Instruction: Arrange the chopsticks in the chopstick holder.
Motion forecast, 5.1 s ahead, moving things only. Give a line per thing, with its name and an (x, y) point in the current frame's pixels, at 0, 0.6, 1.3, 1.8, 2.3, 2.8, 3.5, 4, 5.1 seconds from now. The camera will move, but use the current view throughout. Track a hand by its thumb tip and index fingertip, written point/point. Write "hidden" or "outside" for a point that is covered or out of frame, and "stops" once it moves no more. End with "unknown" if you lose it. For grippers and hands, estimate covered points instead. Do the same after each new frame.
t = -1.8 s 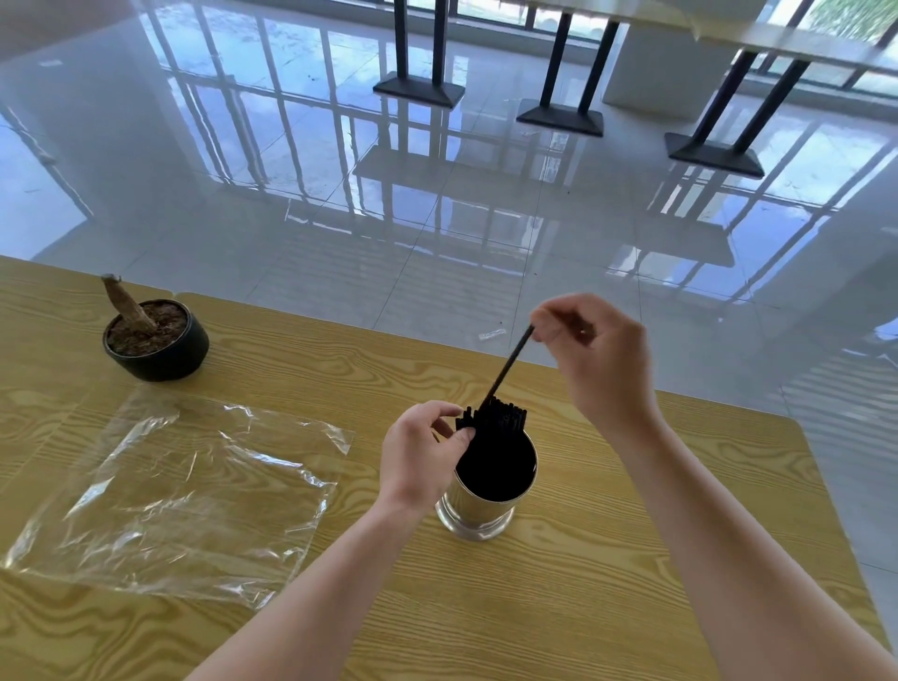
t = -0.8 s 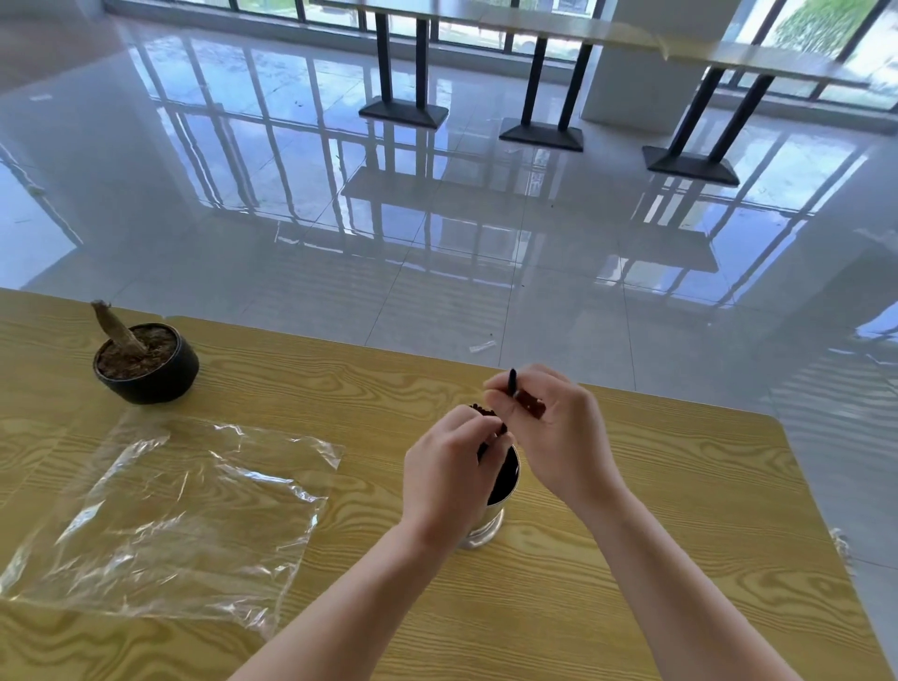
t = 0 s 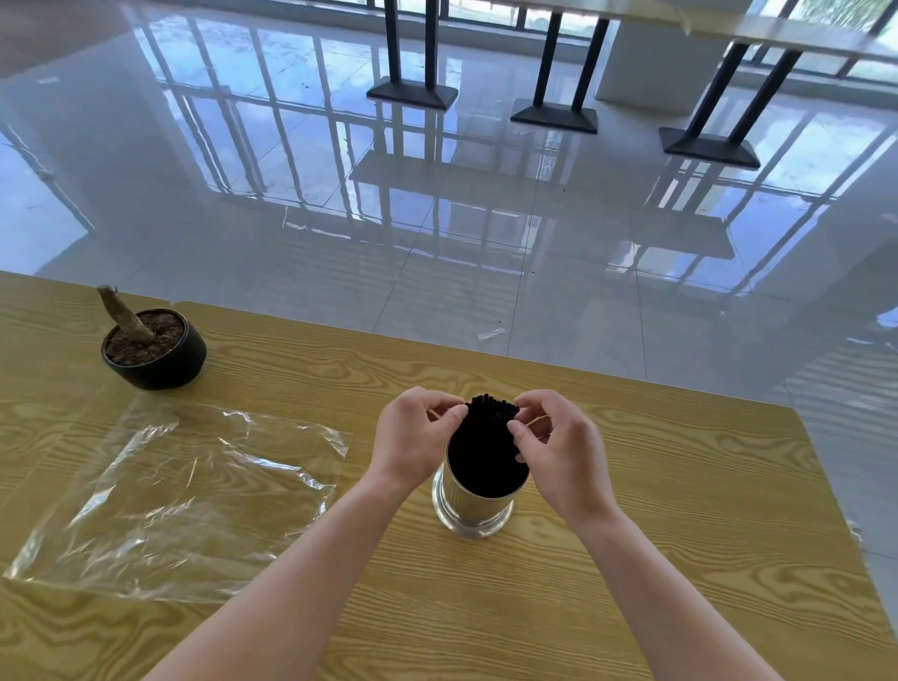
pair of black chopsticks: hidden (464, 417) (431, 362) (538, 392) (520, 422) (515, 417) hidden hidden hidden
left hand: (463, 406)/(465, 403) (458, 382)/(462, 388) (338, 324)/(343, 344) (401, 417)/(401, 416) (471, 434)/(458, 410) (469, 425)/(472, 414) (463, 430)/(465, 421) (464, 428)/(471, 420) (487, 433)/(462, 395)
right hand: (512, 427)/(513, 409) (518, 428)/(517, 409) (490, 421)/(476, 402) (567, 374)/(559, 389) (507, 415)/(517, 428) (502, 415)/(511, 386) (513, 420)/(522, 403) (504, 414)/(510, 407) (504, 403)/(496, 381)

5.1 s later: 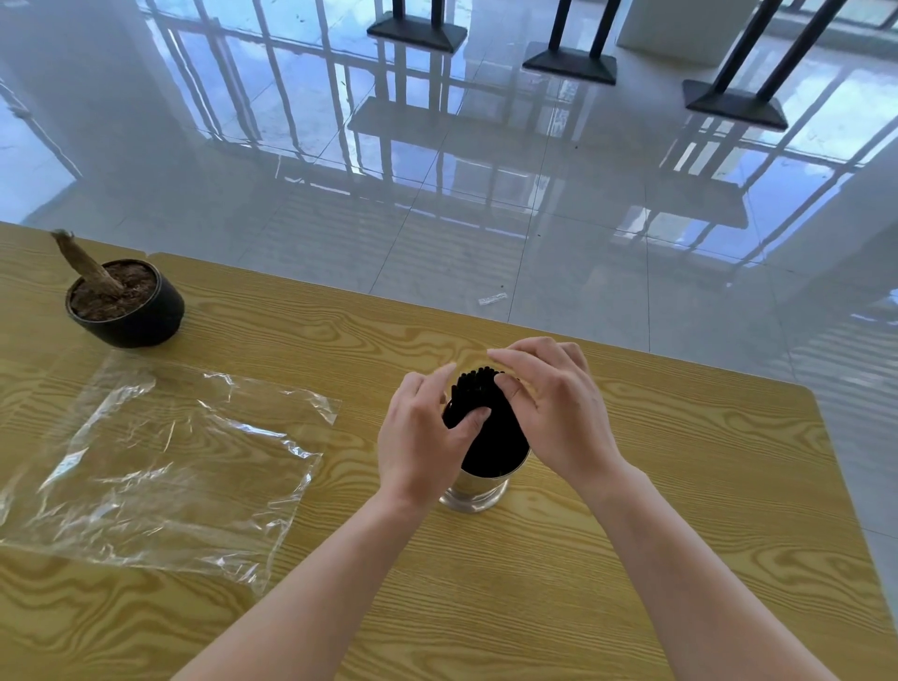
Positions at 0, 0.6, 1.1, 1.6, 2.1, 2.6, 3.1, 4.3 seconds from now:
bundle of black chopsticks: (484, 406) (486, 406) (481, 410) (484, 405) (486, 409) (483, 412) (487, 409) (499, 434)
small bunch of black chopsticks: hidden hidden hidden hidden hidden hidden (482, 391) (566, 294)
left hand: (484, 406)/(458, 365) (491, 413)/(441, 346) (467, 399)/(462, 383) (481, 391)/(467, 369) (467, 386)/(473, 376) (470, 385)/(474, 377) (468, 385)/(471, 375) (467, 384)/(451, 362)
right hand: (504, 375)/(496, 351) (509, 389)/(511, 354) (495, 382)/(491, 376) (502, 375)/(500, 373) (496, 376)/(482, 371) (492, 376)/(488, 377) (493, 370)/(487, 379) (657, 268)/(675, 252)

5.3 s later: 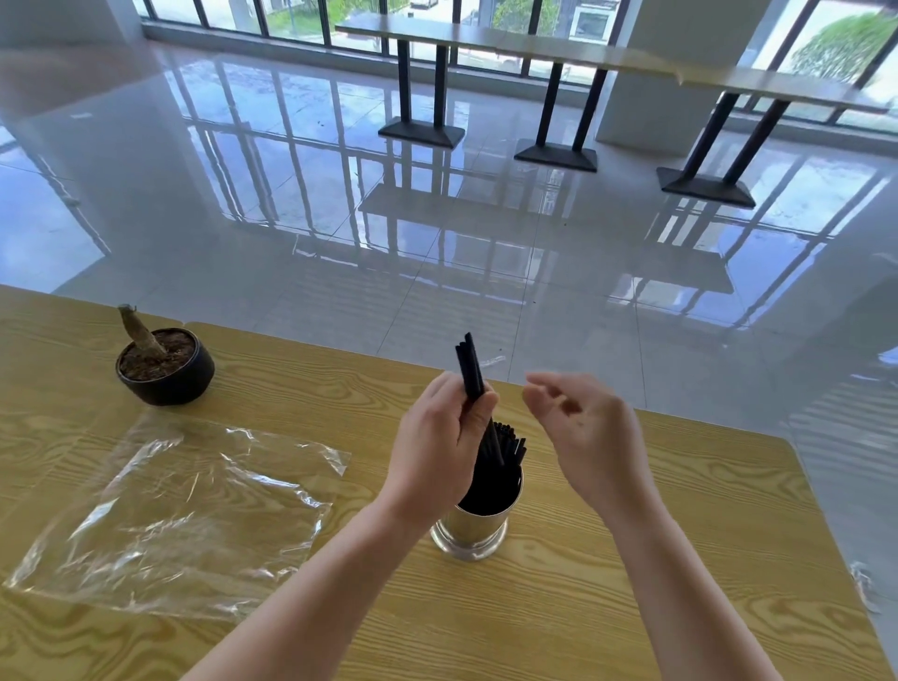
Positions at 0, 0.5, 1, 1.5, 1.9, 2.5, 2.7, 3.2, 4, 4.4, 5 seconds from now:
bundle of black chopsticks: (494, 461) (494, 461) (494, 461) (494, 461) (494, 461) (494, 461) (494, 461) (494, 461) (494, 461) (494, 461) (481, 445)
small bunch of black chopsticks: (480, 397) (453, 403) (454, 395) (455, 392) (487, 403) (486, 444) (477, 446) (407, 387) (486, 405) (505, 434) hidden
black chopstick: hidden (512, 379) (493, 391) (483, 405) (495, 396) hidden hidden hidden hidden hidden hidden
left hand: (490, 389)/(485, 411) (456, 383)/(472, 396) (444, 369)/(468, 377) (450, 370)/(469, 381) (499, 395)/(497, 413) (487, 438)/(483, 447) (483, 445)/(484, 444) (398, 367)/(406, 380) (435, 408)/(462, 439) (449, 450)/(436, 433) (463, 453)/(451, 423)
right hand: (524, 390)/(522, 376) (560, 326)/(555, 324) (553, 416)/(556, 412) (525, 436)/(527, 432) (479, 398)/(476, 359) (479, 416)/(479, 412) (479, 421)/(480, 418) (501, 437)/(502, 425) (525, 383)/(516, 384) (492, 427)/(497, 436) (511, 470)/(529, 436)

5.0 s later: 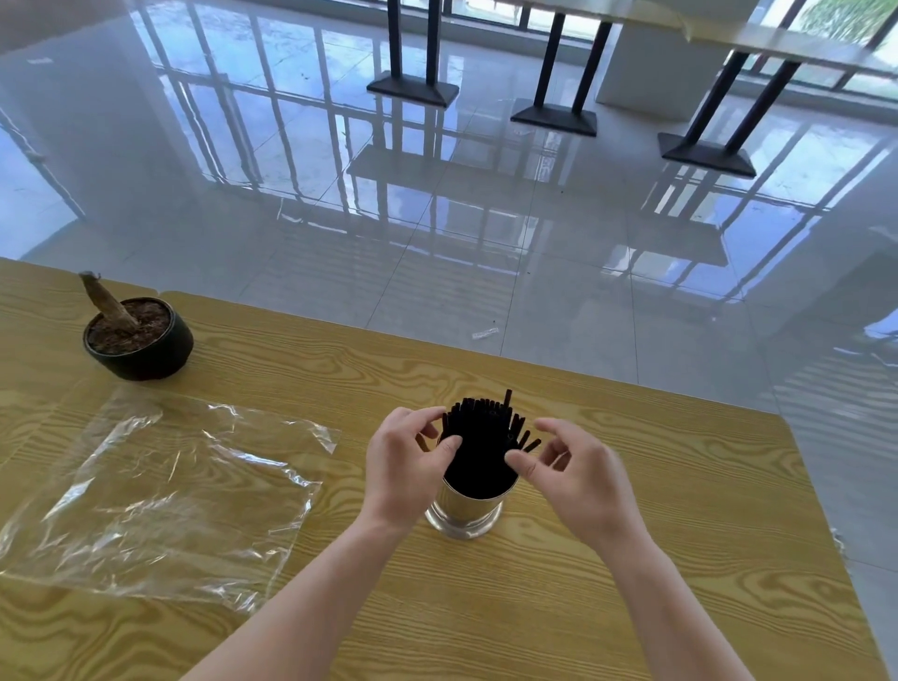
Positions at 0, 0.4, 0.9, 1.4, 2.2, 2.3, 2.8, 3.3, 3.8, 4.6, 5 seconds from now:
bundle of black chopsticks: (483, 435) (475, 429) (473, 428) (476, 427) (474, 429) (474, 429) (479, 432) (479, 432) (479, 432) (471, 433) (465, 445)
black chopstick: hidden hidden hidden hidden hidden (500, 412) (552, 283) (464, 371) (509, 426) hidden hidden
left hand: (459, 435)/(446, 403) (483, 443)/(448, 394) (484, 437)/(454, 400) (495, 441)/(451, 393) (493, 437)/(459, 397) (492, 437)/(456, 396) (473, 407)/(446, 386) (472, 380)/(475, 385) (448, 434)/(447, 438) (459, 422)/(455, 410) (455, 422)/(452, 416)
right hand: (510, 454)/(529, 418) (489, 440)/(505, 408) (489, 436)/(486, 403) (510, 405)/(510, 389) (492, 404)/(492, 401) (501, 380)/(505, 378) (616, 324)/(626, 334) (497, 446)/(501, 446) (501, 428)/(503, 432) (480, 410)/(478, 394) (450, 395)/(445, 403)

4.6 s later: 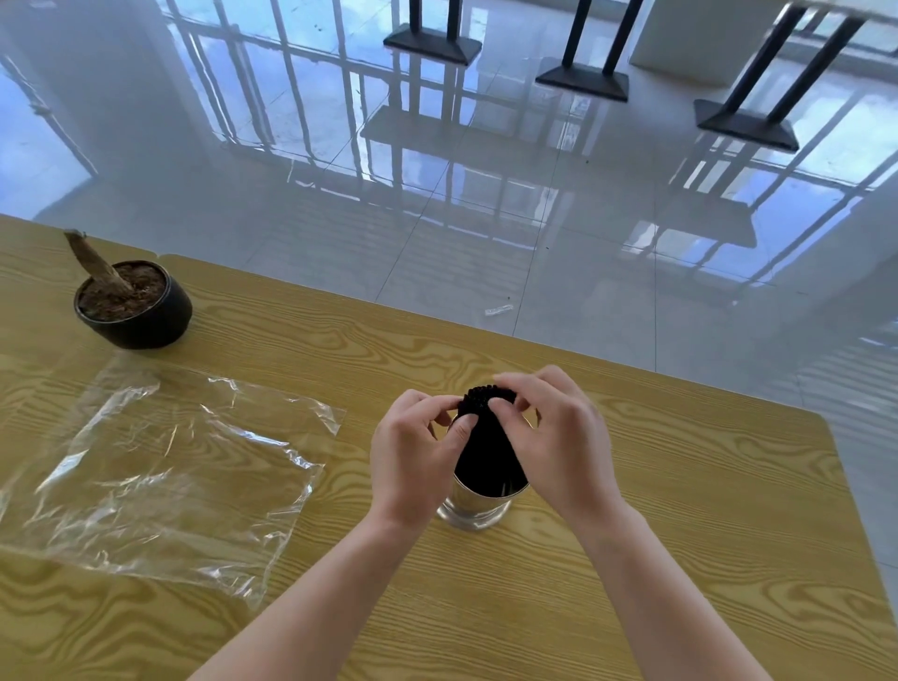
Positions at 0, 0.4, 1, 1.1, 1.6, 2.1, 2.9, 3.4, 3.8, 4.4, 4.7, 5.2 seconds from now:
black chopstick: hidden hidden hidden hidden hidden hidden (474, 333) (574, 384) (533, 417) hidden hidden hidden
left hand: (473, 412)/(469, 398) (469, 412)/(465, 405) (472, 407)/(460, 389) (473, 403)/(464, 388) (473, 406)/(472, 401) (475, 393)/(474, 392) (362, 341)/(361, 340) (439, 425)/(432, 410) (446, 432)/(452, 412) (473, 424)/(463, 395) (471, 418)/(462, 401) (476, 413)/(477, 387)
right hand: (497, 401)/(495, 383) (464, 382)/(458, 391) (490, 380)/(477, 376) (480, 386)/(468, 382) (485, 397)/(459, 391) (514, 388)/(501, 377) (584, 345)/(564, 335) (656, 337)/(661, 333) (533, 408)/(542, 401) (517, 426)/(535, 394) (502, 419)/(523, 376) (500, 413)/(509, 384)

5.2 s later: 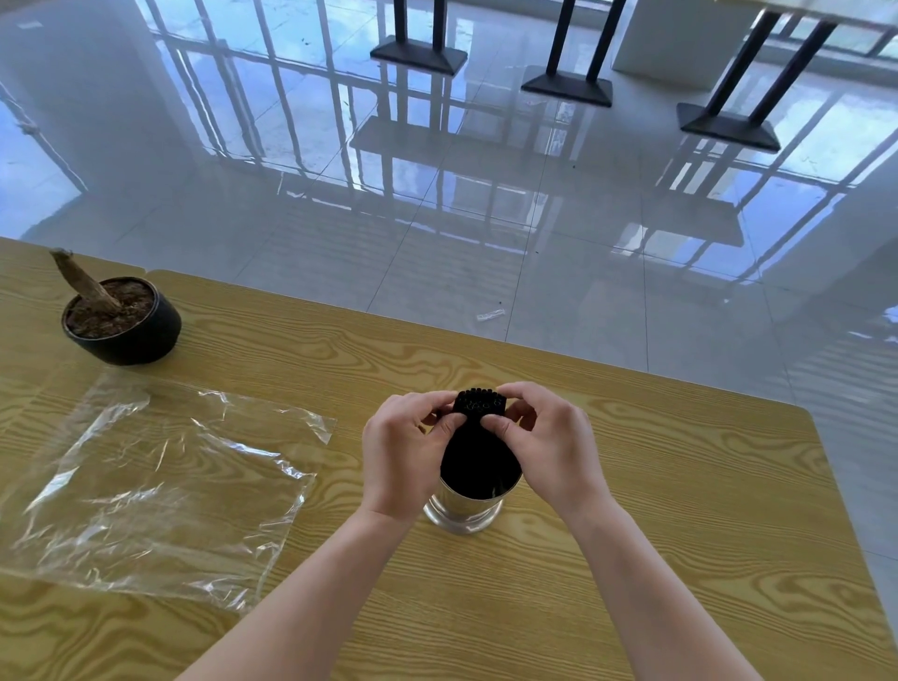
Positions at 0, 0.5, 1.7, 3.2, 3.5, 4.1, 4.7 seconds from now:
left hand: (462, 418)/(461, 392) (457, 427)/(442, 409) (457, 412)/(450, 380) (452, 410)/(459, 410) (447, 427)/(452, 405) (470, 425)/(449, 403) (446, 428)/(425, 384)
right hand: (485, 417)/(494, 389) (486, 415)/(500, 382) (483, 416)/(488, 374) (491, 416)/(491, 401) (489, 432)/(498, 393) (492, 415)/(502, 385) (504, 410)/(506, 382)

